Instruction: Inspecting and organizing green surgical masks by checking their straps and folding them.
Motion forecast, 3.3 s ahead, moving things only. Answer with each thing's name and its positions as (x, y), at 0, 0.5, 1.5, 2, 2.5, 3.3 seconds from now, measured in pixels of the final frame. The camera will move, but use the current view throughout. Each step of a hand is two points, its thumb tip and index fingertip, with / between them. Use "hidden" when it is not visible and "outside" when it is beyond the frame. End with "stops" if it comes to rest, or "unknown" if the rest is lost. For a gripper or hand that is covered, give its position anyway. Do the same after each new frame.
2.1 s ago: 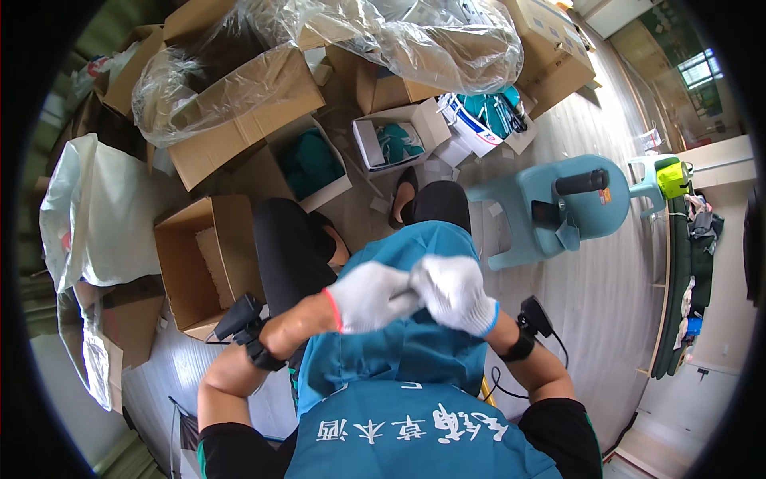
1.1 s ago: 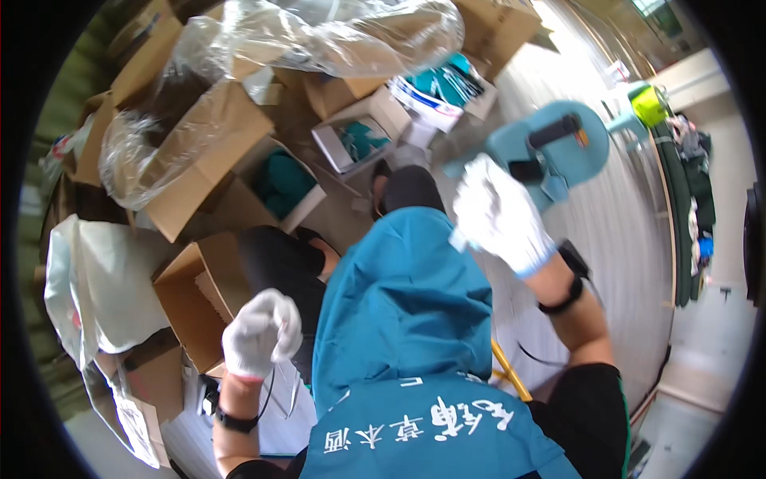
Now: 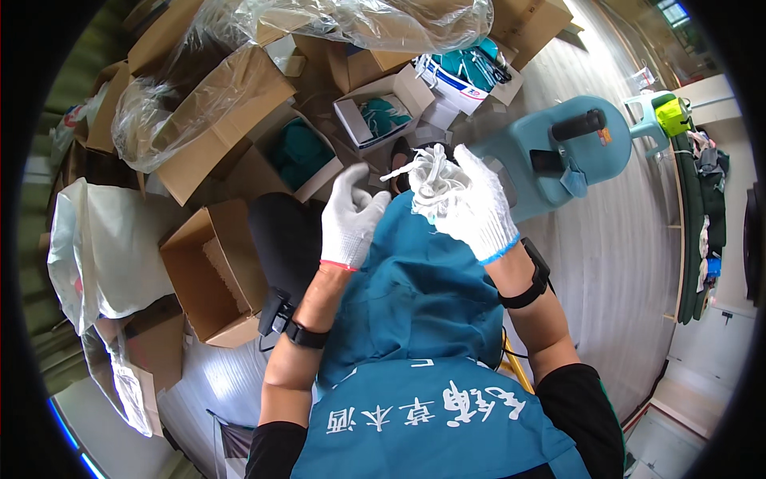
bundle of white mask straps: (432, 182) (397, 198) (493, 225) (440, 232) (432, 238) (425, 246)
left hand: (384, 195)/(372, 178) (410, 224)/(407, 224) (266, 269)/(263, 288) (406, 243)/(408, 238) (409, 230)/(408, 228) (424, 232)/(420, 224)
right hand: (461, 148)/(432, 156) (412, 209)/(405, 190) (496, 222)/(485, 229) (459, 212)/(435, 206) (460, 200)/(424, 212) (434, 235)/(420, 227)

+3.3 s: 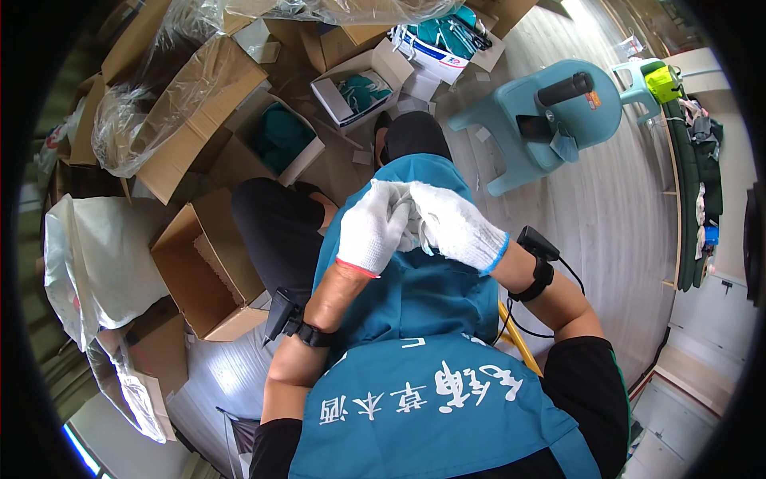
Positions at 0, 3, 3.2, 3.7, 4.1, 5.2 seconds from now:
bundle of white mask straps: (409, 218) (283, 179) (212, 126) hidden hidden hidden
left hand: (407, 203)/(403, 195) (290, 175)/(297, 184) (211, 113)/(217, 129) (246, 149)/(247, 148) (265, 183)/(258, 186) (257, 165)/(260, 162)
right hand: (417, 205)/(403, 198) (382, 205)/(356, 202) (426, 189)/(406, 194) (442, 193)/(429, 197) (417, 89)/(410, 94) (363, 107)/(371, 107)

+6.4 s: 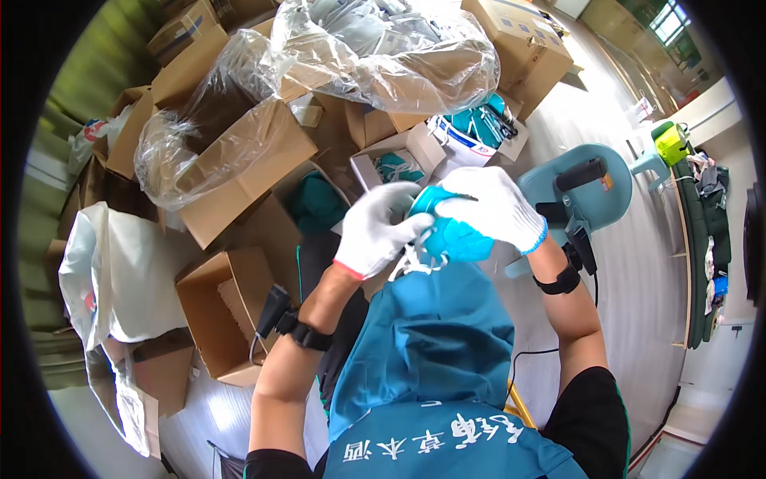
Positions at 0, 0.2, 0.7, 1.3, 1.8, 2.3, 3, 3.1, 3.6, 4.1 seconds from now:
stack of teal masks: (451, 226) (458, 251) (424, 194) (425, 214) (388, 203) (337, 224) (304, 273) (315, 270) (319, 270) (386, 241)
left hand: (422, 217)/(414, 196) (437, 250)/(442, 243) (372, 219)/(381, 199) (403, 250)/(416, 223) (371, 209)/(378, 209) (302, 206)/(321, 208) (291, 249)/(295, 268) (298, 244)/(301, 262) (283, 251)/(301, 255) (386, 276)/(378, 265)
right hand: (449, 205)/(451, 187) (444, 218)/(448, 193) (513, 216)/(517, 208) (453, 218)/(460, 205) (415, 251)/(414, 261) (362, 287)/(355, 279) (305, 306)/(310, 311) (321, 307)/(325, 311) (439, 308)/(440, 277) (410, 249)/(412, 248)

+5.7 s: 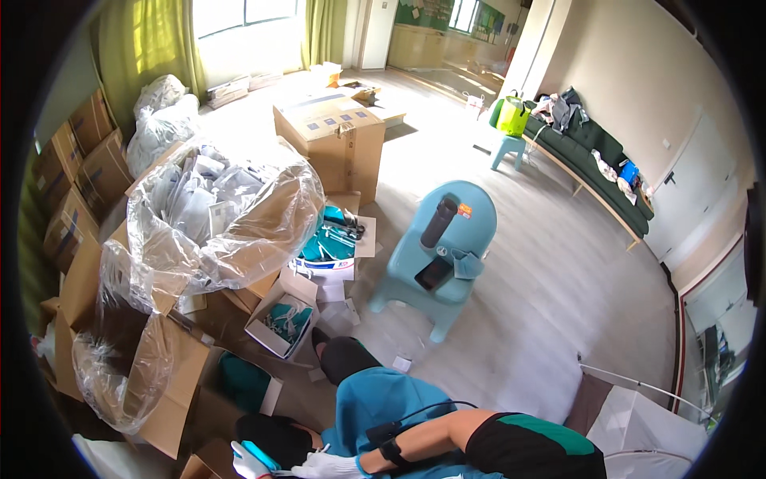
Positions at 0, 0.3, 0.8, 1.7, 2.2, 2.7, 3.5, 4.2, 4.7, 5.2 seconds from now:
stack of teal masks: (261, 456) (267, 443) (266, 434) (280, 442) (285, 444) (234, 392) (239, 385) stops
bundle of white mask straps: (294, 472) (292, 454) (256, 441) (368, 447) (415, 395) (410, 406) (364, 367) (371, 427) outside (423, 428)
left hand: (231, 439)/(243, 447) (237, 432)/(248, 437) (252, 427)/(255, 426) (257, 432)/(265, 440) (265, 457)/(268, 454) (216, 417)/(225, 426) (377, 397)/(361, 378) (376, 435)/(380, 445) outside outside
right hand: (293, 471)/outside (301, 459)/(309, 458) (263, 456)/(263, 454) (364, 427)/(377, 433) (395, 373)/(406, 385) (396, 378)/(400, 394) (369, 338)/(358, 356) (363, 424)/(371, 424) outside (423, 425)/(424, 428)

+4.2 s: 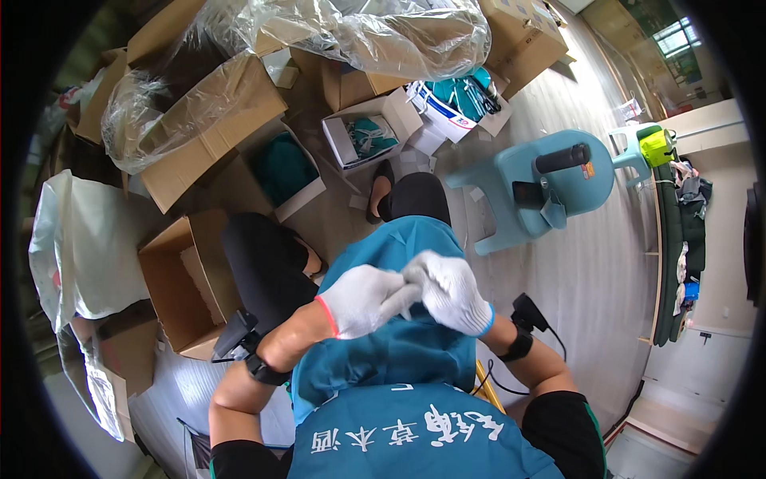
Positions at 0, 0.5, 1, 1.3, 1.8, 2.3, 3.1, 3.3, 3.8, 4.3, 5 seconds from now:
bundle of white mask straps: (415, 283) (433, 409) (464, 319) (464, 234) (465, 243) (467, 242) (419, 297) (434, 299) (480, 200) (437, 203) (419, 212)
left hand: (418, 295)/(405, 308) (385, 427)/(361, 417) (264, 364)/(252, 371) (316, 293)/(314, 310) (397, 278)/(401, 265) (424, 267)/(416, 283) (420, 308)/(418, 309) (407, 310)/(411, 325) (367, 310)/(374, 313) (388, 246)/(395, 252) (405, 224)/(397, 223)
right hand: (411, 274)/(416, 280) (437, 416)/(459, 407) (467, 316)/(463, 320) (484, 211)/(452, 218) (494, 211)/(456, 218) (494, 206)/(454, 214) (415, 322)/(425, 309) (442, 309)/(431, 315) (507, 175)/(485, 179) (493, 185)/(437, 176) (423, 212)/(416, 196)

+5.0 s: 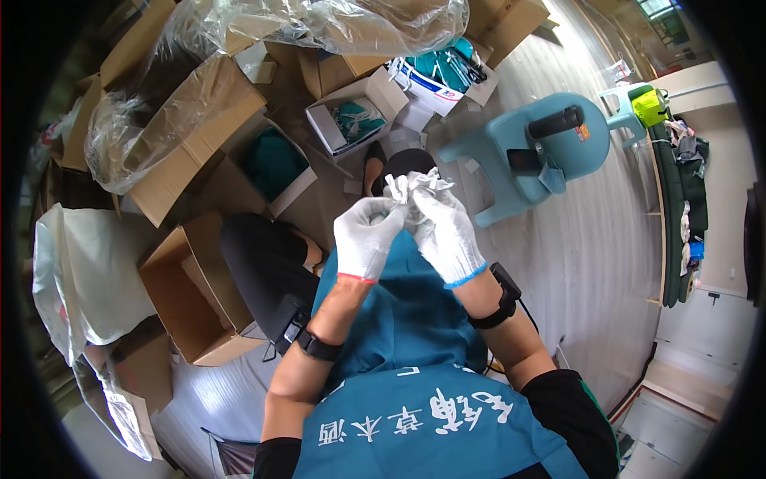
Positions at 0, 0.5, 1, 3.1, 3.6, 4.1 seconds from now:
bundle of white mask straps: (415, 192) (435, 191) (446, 194) (404, 240) (353, 220) (180, 138)
left hand: (402, 205)/(394, 205) (398, 210)/(400, 229) (396, 211)/(401, 210) (212, 281)/(189, 269) (348, 230)/(338, 207) (178, 135)/(196, 141)
right hand: (420, 191)/(411, 176) (431, 193)/(421, 181) (444, 194)/(438, 179) (421, 235)/(409, 237) (356, 233)/(342, 219) (385, 237)/(362, 242)

